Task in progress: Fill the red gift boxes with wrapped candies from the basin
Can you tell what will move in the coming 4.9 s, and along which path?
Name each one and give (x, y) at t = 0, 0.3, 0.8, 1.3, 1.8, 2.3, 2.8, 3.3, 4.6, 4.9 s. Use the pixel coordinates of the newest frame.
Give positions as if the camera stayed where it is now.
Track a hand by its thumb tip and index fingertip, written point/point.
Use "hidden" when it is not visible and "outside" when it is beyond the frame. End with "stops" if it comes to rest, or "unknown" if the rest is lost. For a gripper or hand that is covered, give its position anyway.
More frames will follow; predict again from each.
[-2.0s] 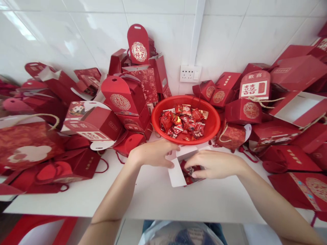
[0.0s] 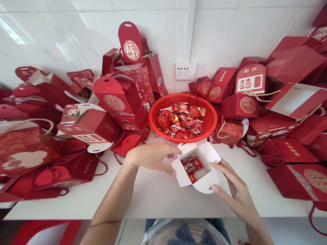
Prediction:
dark red candy packet with floral print: (192, 165) (192, 165) (192, 165) (198, 156) (212, 138) (216, 115) (206, 114) (203, 115) (201, 118) (201, 121)
left hand: (175, 175)/(182, 159) (176, 173)/(185, 158) (188, 161)/(189, 157) unknown
right hand: (212, 183)/(210, 164) (209, 184)/(205, 164) (207, 183)/(205, 161) (206, 183)/(203, 166) (226, 134)/(218, 124) (225, 118)/(229, 102) (212, 118)/(215, 105) (207, 119)/(207, 105) (204, 122)/(205, 112) (207, 121)/(206, 112)

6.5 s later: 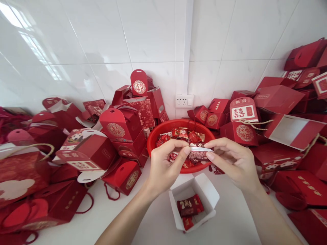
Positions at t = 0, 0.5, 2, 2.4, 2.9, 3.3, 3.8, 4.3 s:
left hand: (188, 149)/(190, 150) (189, 150)/(190, 149) (193, 154)/(193, 147) stops

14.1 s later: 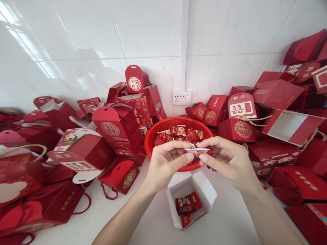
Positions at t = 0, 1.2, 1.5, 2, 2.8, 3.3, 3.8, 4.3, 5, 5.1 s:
right hand: (199, 155)/(199, 148) (203, 152)/(201, 145) (204, 151)/(201, 145) (206, 149)/(203, 145) (207, 152)/(203, 145) stops

